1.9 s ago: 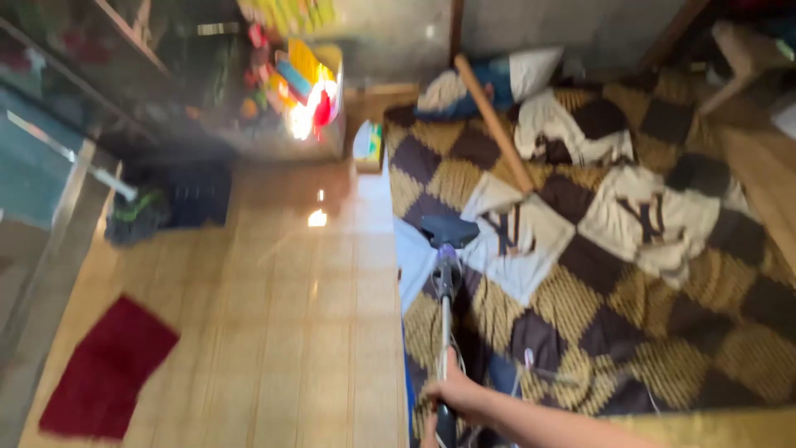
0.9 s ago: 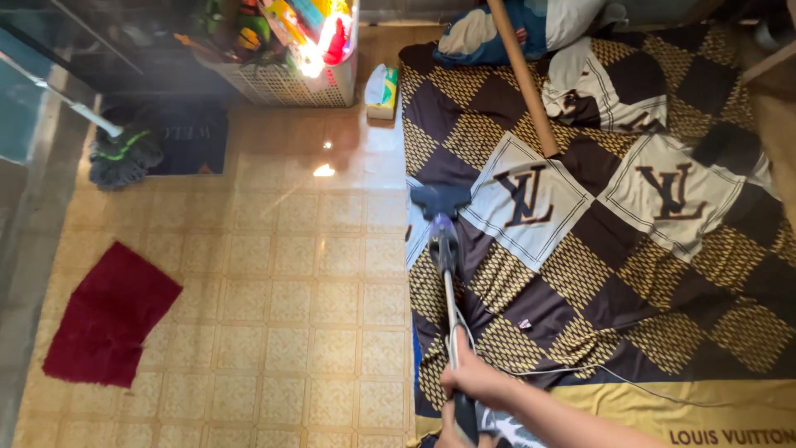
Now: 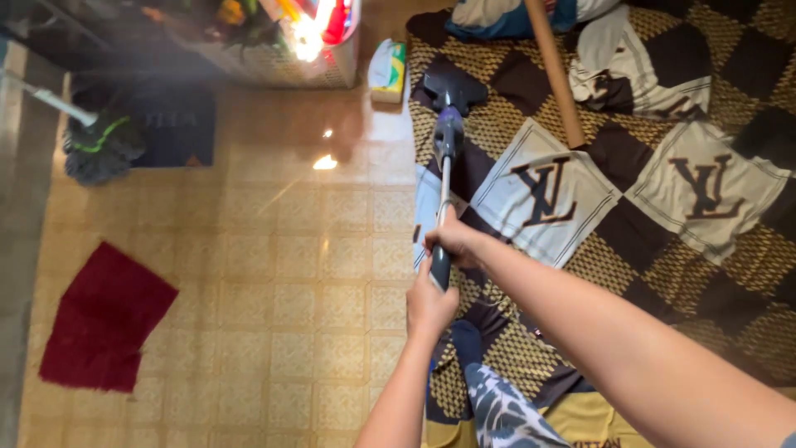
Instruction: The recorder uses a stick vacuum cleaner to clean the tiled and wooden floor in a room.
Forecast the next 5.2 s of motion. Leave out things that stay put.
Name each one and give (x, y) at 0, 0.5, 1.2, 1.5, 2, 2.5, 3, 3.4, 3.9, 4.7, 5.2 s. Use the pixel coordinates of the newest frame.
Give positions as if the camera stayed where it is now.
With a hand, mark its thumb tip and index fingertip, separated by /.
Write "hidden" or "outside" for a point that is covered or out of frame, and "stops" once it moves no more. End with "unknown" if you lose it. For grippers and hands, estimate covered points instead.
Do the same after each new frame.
stick vacuum cleaner: (445, 174) (351, 399) outside (351, 366) (354, 220) (345, 282) outside outside (328, 305) (270, 231) (248, 397)
left hand: (452, 285)/(429, 252) outside outside outside (393, 322)/(374, 297) (356, 398)/(341, 369) outside outside (408, 405)/(376, 373) (297, 308)/(274, 294) outside
right hand: (425, 243)/(438, 205) outside/(363, 412) outside (366, 431)/(370, 395) (363, 277)/(367, 252) (339, 332)/(351, 306) outside outside (361, 359)/(360, 331) (259, 291)/(273, 257) outside/(254, 410)

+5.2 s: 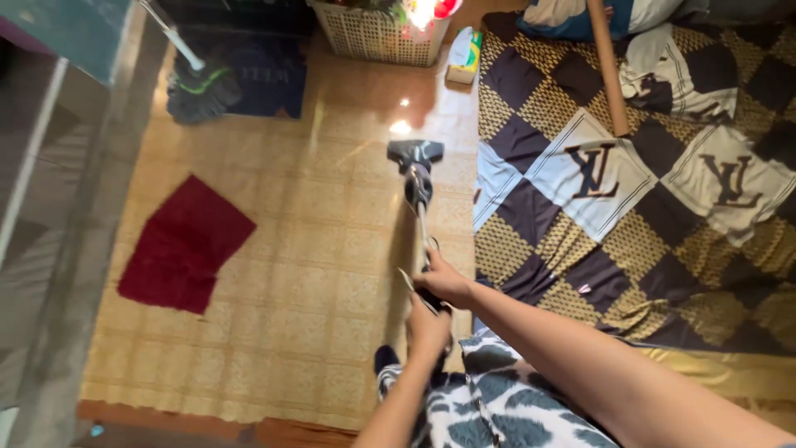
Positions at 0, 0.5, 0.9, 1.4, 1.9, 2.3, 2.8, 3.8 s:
stick vacuum cleaner: (422, 224) (396, 294) (408, 230) (403, 107) (399, 62) (392, 127) (374, 230) (370, 147)
white power cord: hidden hidden hidden (473, 221) (430, 161) hidden hidden hidden
left hand: (443, 301)/(419, 284) (438, 375)/(422, 354) (466, 301)/(440, 285) (440, 174)/(417, 167) (415, 122)/(400, 121) (406, 205)/(392, 195) (399, 331)/(379, 312) (436, 224)/(421, 216)
right hand: (412, 277)/(414, 244) (400, 335)/(401, 314) (421, 277)/(422, 246) (406, 153)/(408, 135) (386, 105)/(391, 96) (378, 180)/(394, 154) (363, 298)/(382, 262) (396, 204)/(393, 178)

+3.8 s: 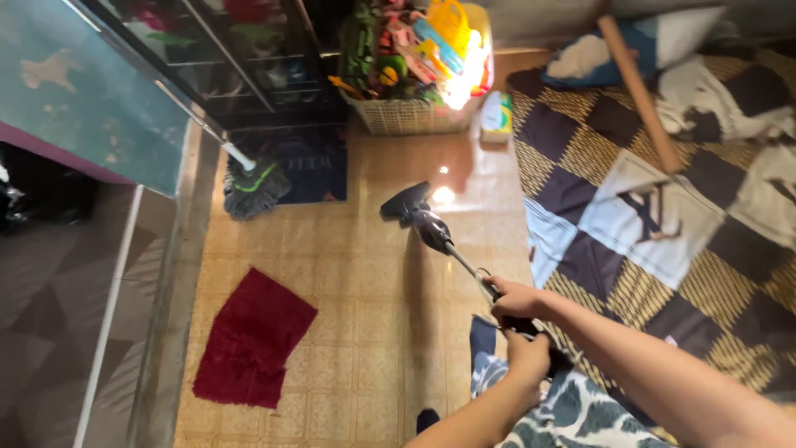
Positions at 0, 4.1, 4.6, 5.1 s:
stick vacuum cleaner: (458, 258) outside outside outside
right hand: (496, 316)/(481, 282) outside outside outside

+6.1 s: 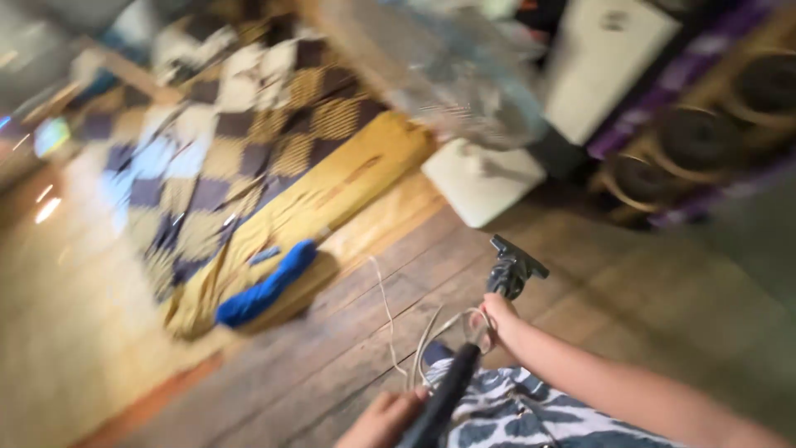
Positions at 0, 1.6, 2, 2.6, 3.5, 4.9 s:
stick vacuum cleaner: (488, 314) (521, 447) (604, 445) outside outside outside
white power cord: (417, 355) (613, 417) (691, 407) outside outside outside
left hand: (424, 400)/(423, 410) (614, 363)/(613, 372) (706, 403)/(706, 413) outside outside outside
right hand: (485, 296)/(483, 310) outside (614, 439)/(626, 432) outside outside outside

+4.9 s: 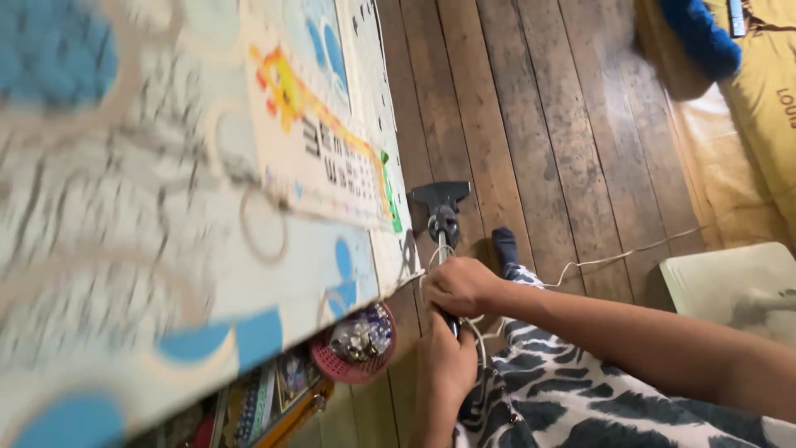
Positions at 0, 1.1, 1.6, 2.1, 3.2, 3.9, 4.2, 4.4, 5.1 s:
stick vacuum cleaner: (443, 249) (446, 150) (447, 232) (460, 130) outside outside outside outside outside
white power cord: (485, 336) (512, 190) (477, 269) (499, 175) outside outside outside outside outside
left hand: (466, 322)/(437, 300) (464, 228)/(431, 217) unknown
right hand: (426, 292)/(437, 298) (431, 208)/(437, 213) (419, 305)/(434, 312) (433, 193)/(443, 199) outside outside outside outside outside

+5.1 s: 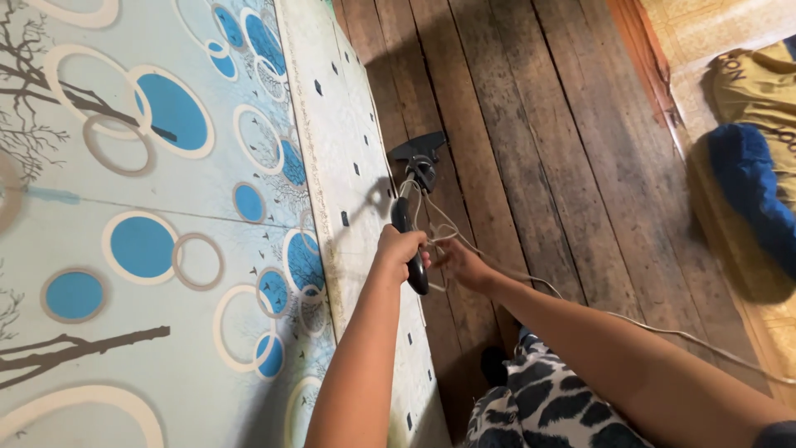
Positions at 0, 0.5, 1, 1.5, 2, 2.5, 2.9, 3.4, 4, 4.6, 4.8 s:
stick vacuum cleaner: (408, 195) (411, 185) (395, 178) (409, 184) (391, 117) (389, 109) (367, 85) (372, 75) (370, 73) (354, 44) outside
white power cord: (460, 243) (448, 246) (474, 238) (526, 244) (441, 145) (432, 88) (405, 80) (404, 61) (408, 88) (382, 57) (376, 3)
left hand: (422, 238)/(413, 237) (424, 218)/(421, 220) (400, 225)/(394, 228) (423, 247)/(398, 217) (412, 167)/(387, 141) (400, 144)/(374, 124) (388, 138)/(358, 130) (403, 120)/(364, 125) (395, 119)/(385, 126) (367, 86)/(353, 94) (352, 21)/(338, 29)
right hand: (453, 265)/(441, 242) (424, 252)/(424, 223) (527, 296)/(526, 292) (678, 180)/(681, 171) (462, 152)/(458, 137) (408, 125)/(399, 119) (387, 119)/(389, 120) (368, 115)/(371, 123) (411, 176)/(399, 158) (382, 91)/(381, 84) (376, 28)/(372, 25)

